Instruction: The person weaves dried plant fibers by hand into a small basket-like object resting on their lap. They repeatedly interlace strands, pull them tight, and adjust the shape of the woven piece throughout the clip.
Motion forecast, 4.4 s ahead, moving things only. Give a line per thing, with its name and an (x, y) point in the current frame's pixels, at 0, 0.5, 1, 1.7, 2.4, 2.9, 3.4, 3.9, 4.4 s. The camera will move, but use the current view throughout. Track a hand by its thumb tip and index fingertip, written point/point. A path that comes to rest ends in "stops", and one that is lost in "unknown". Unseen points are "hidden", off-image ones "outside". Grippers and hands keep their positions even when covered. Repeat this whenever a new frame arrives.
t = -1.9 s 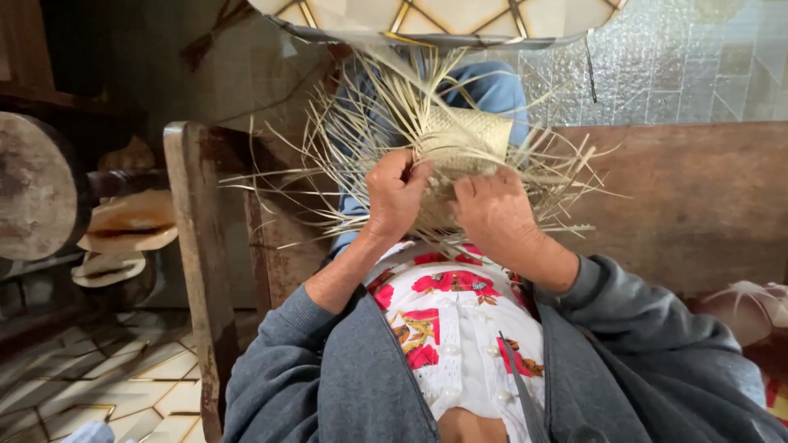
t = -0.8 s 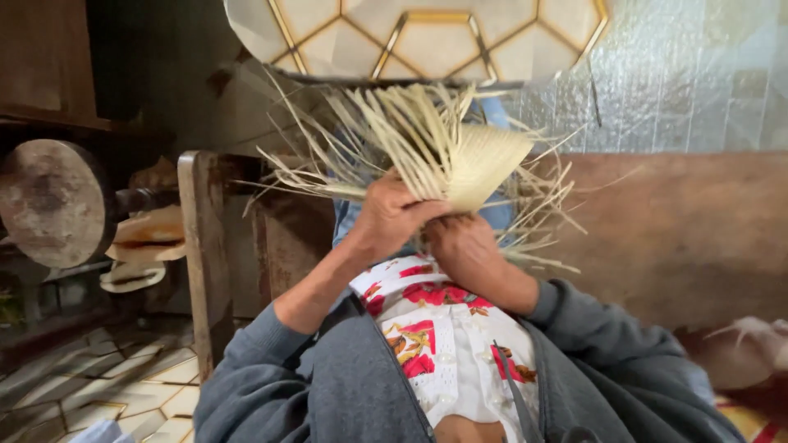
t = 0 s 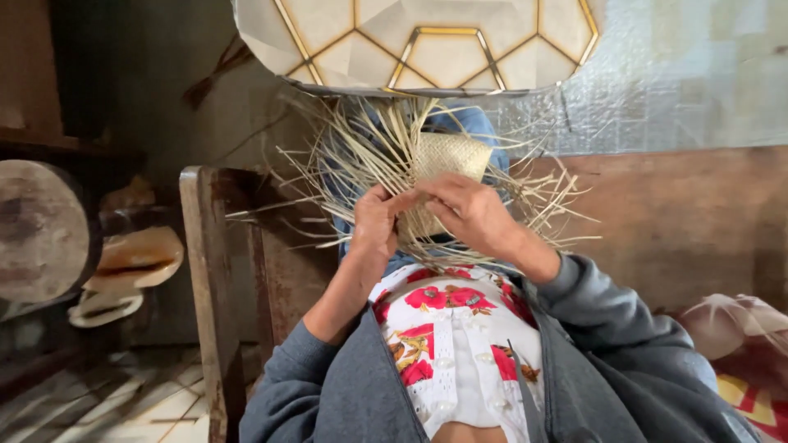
partly woven straw basket: (441, 182) (432, 195) (436, 224) (463, 213) (461, 211) (460, 213) (460, 214) (460, 214) (460, 202)
left hand: (418, 194)/(409, 190) (409, 196)/(403, 199) (409, 209)/(386, 235) (414, 213)/(410, 216) (419, 220)/(418, 227) (415, 219)/(419, 221) (422, 216)/(421, 211) (418, 210)/(421, 212) (417, 208)/(421, 207)
right hand: (424, 201)/(417, 185) (403, 209)/(404, 200) (459, 183)/(472, 152) (508, 183)/(508, 163) (484, 186)/(487, 174) (418, 212)/(417, 207) (415, 199)/(416, 203) (438, 207)/(438, 209) (435, 219)/(453, 221)

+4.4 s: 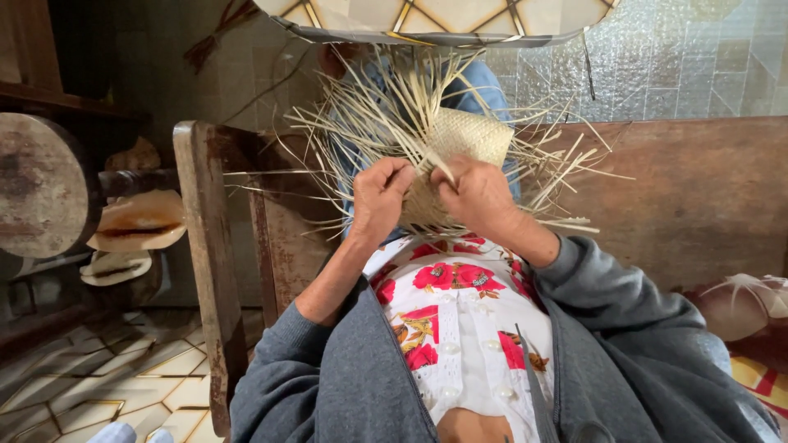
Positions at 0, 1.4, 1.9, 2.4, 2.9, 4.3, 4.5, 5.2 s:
left hand: (411, 172)/(415, 170) (417, 174)/(421, 175) (418, 171)/(413, 179) (417, 167)/(412, 170) (417, 170)/(415, 175) (421, 173)/(420, 178) (426, 179)/(423, 175) (416, 169)/(418, 178)
right hand: (430, 183)/(449, 184) (413, 158)/(408, 156) (425, 188)/(424, 182) (424, 183)/(442, 176) (426, 189)/(432, 193) (439, 193)/(444, 197) (438, 175)/(425, 171) (431, 188)/(425, 187)

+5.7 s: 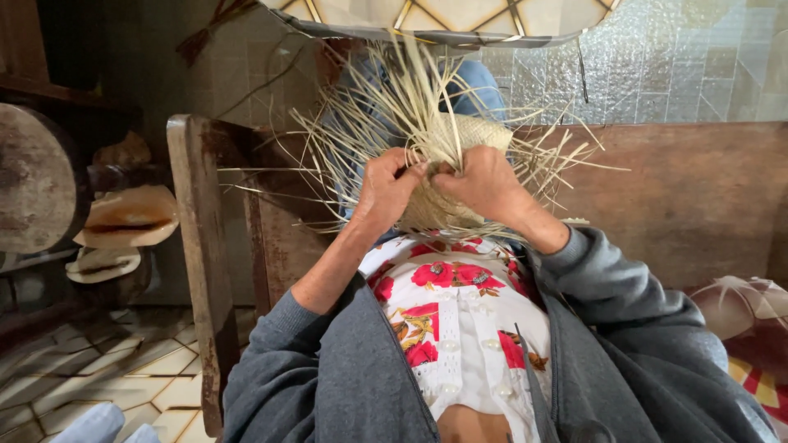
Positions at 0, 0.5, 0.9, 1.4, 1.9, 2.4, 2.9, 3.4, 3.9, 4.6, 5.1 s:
left hand: (423, 167)/(424, 167) (422, 165)/(430, 154) (419, 167)/(418, 172) (424, 162)/(398, 182) (420, 165)/(415, 171) (344, 108)/(351, 128) (414, 172)/(407, 176) (418, 173)/(407, 168) (417, 173)/(404, 170) (388, 154)/(393, 178) (427, 224)/(428, 224)
right hand: (435, 175)/(461, 183) (424, 159)/(405, 147) (428, 160)/(418, 152) (484, 150)/(562, 78) (448, 218)/(460, 202) (456, 226)/(453, 220) (441, 243)/(437, 238) (473, 289)/(446, 269) (414, 168)/(397, 161) (419, 178)/(421, 171) (418, 187)/(432, 200)

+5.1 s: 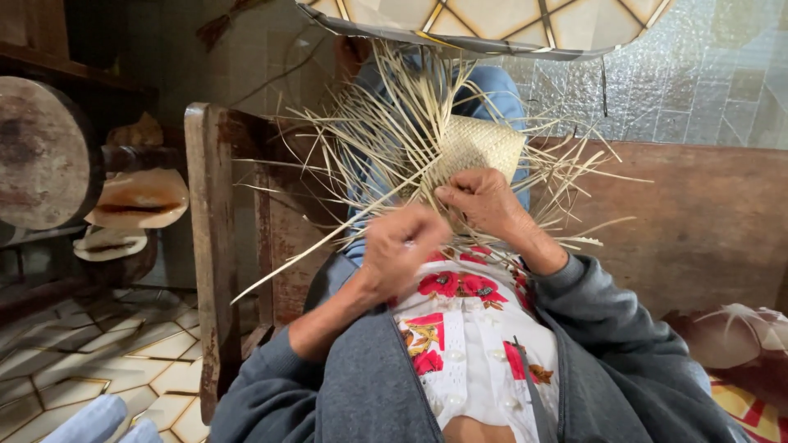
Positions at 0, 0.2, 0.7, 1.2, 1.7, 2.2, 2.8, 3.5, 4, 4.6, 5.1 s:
left hand: (451, 228)/(452, 229) (416, 160)/(413, 177) (422, 185)/(417, 178) (419, 184)/(416, 182) (417, 179)/(418, 183) (415, 170)/(420, 174) (420, 174)/(427, 175) (430, 176)/(431, 171) (426, 173)/(430, 166) (426, 174)/(428, 179) (429, 169)/(427, 176)
right hand: (441, 190)/(454, 204) (443, 194)/(454, 208) (441, 190)/(448, 204) (412, 173)/(416, 166) (409, 174)/(405, 174) (409, 158)/(404, 159) (425, 169)/(424, 175) (445, 184)/(448, 188) (426, 161)/(418, 159) (454, 183)/(454, 200) (446, 172)/(434, 169)

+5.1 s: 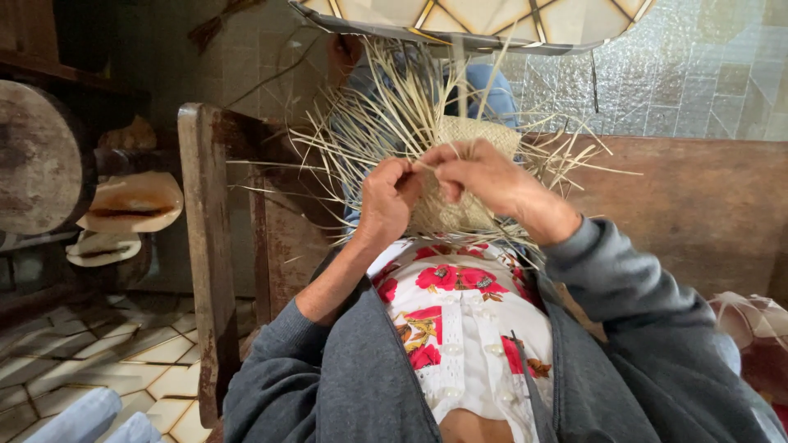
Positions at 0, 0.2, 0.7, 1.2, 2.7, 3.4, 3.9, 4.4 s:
left hand: (419, 169)/(417, 176) (420, 175)/(414, 178) (420, 167)/(416, 183) (420, 171)/(423, 171) (439, 176)/(438, 167) (427, 162)/(422, 177) (431, 166)/(426, 175) (344, 108)/(362, 137)
right hand: (436, 171)/(424, 168) (424, 155)/(410, 150) (428, 188)/(434, 184) (441, 180)/(448, 181) (445, 163)/(436, 160) (459, 194)/(469, 198) (451, 215)/(462, 181) (464, 226)/(466, 230)

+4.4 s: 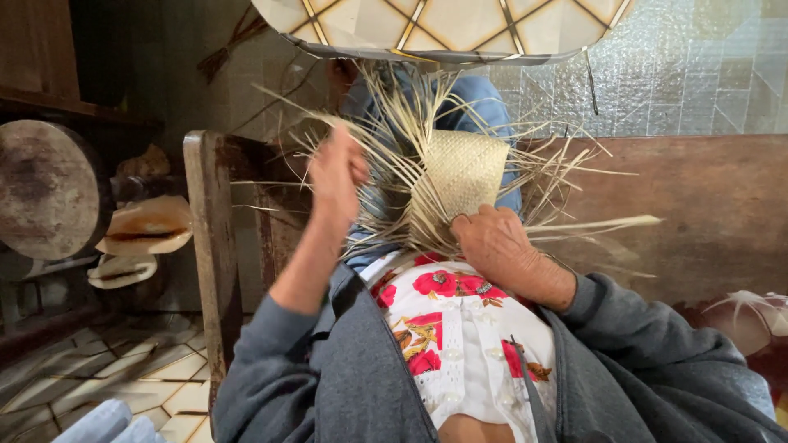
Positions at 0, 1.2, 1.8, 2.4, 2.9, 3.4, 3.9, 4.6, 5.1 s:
partly woven straw basket: (456, 180) (459, 165) (455, 164) (459, 163) (458, 158) (460, 162) (456, 163) (449, 157) (465, 162)
left hand: (340, 126)/(359, 152) (434, 163)/(427, 153) (428, 159)/(416, 157) (419, 153)/(413, 166) (432, 222)/(427, 232) (406, 166)/(406, 171) (409, 176)/(407, 176) (389, 187)/(388, 195) (432, 152)/(440, 143)
right hand: (463, 232)/(466, 236) (442, 214)/(445, 198) (431, 161)/(425, 149) (393, 242)/(375, 245) (423, 181)/(446, 201) (426, 185)/(438, 204) (420, 174)/(422, 162) (402, 157)/(399, 155) (449, 149)/(447, 156)

